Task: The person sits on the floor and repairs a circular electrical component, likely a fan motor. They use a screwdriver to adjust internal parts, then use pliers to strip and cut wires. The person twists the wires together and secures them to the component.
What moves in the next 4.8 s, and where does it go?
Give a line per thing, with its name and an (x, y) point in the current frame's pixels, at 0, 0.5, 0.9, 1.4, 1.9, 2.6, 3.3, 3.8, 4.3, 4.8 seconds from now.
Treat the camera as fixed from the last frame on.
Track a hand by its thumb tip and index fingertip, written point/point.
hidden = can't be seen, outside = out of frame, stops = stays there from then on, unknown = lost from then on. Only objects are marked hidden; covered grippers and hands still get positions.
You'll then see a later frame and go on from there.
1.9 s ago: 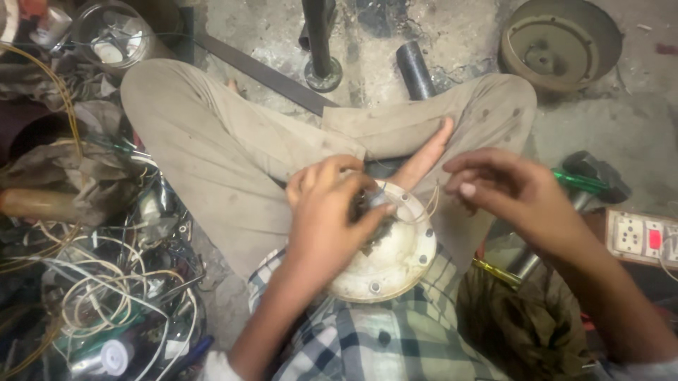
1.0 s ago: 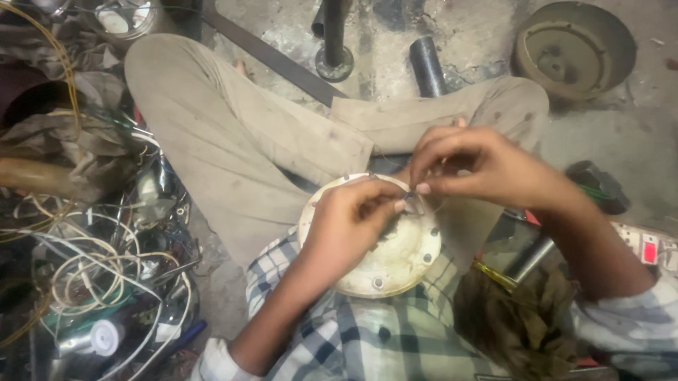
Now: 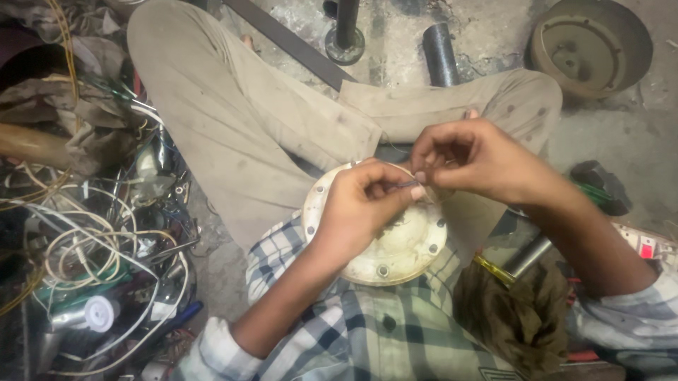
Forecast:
left hand: (420, 197)/(415, 187) (426, 198)/(411, 187) (438, 203)/(407, 191) (418, 194)/(413, 179) (409, 187)/(407, 182) (415, 189)/(408, 184) (423, 203)/(415, 193) (422, 207)/(415, 195) (423, 211)/(412, 203) (430, 210)/(426, 202)
right hand: (431, 183)/(414, 172) (431, 181)/(422, 174) (430, 182)/(424, 176) (434, 179)/(424, 171) (435, 178)/(429, 152) (422, 180)/(417, 163) (439, 182)/(429, 189) (437, 196)/(431, 182) (431, 207)/(426, 194) (451, 200)/(447, 202)

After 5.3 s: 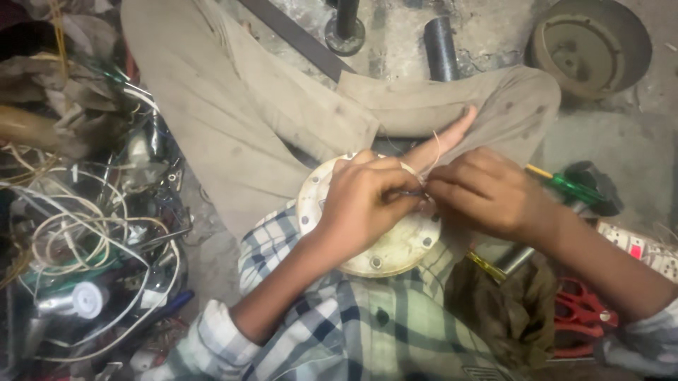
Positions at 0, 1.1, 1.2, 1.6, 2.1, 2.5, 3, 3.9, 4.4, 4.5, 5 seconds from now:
left hand: (421, 207)/(417, 193) (416, 213)/(416, 206) (418, 210)/(415, 203) (410, 202)/(411, 176) (407, 232)/(408, 207) (400, 232)/(406, 216) (398, 238)/(415, 220) (424, 194)/(428, 201) (427, 197)/(432, 193) (426, 196)/(433, 192) (425, 190)/(432, 180)
right hand: (443, 202)/(433, 181) (435, 200)/(445, 213) (444, 198)/(450, 209) (432, 222)/(427, 211) (430, 213)/(426, 204) (450, 136)/(448, 134) (468, 161)/(465, 154) (459, 208)/(452, 197) (449, 201)/(464, 178) (448, 201)/(463, 177) (438, 195)/(463, 177)

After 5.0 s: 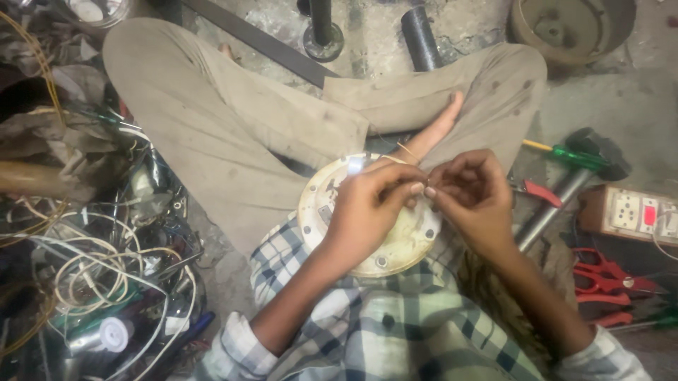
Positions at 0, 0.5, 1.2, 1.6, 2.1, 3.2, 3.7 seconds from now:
left hand: (417, 187)/(423, 177) (417, 185)/(422, 173) (417, 187)/(412, 175) (420, 196)/(411, 185) stops
right hand: (433, 190)/(456, 168) (428, 185)/(455, 171) (432, 188)/(420, 175) (431, 191)/(421, 173) (435, 183)/(434, 174) (431, 178)/(433, 170) (436, 175)/(430, 161)

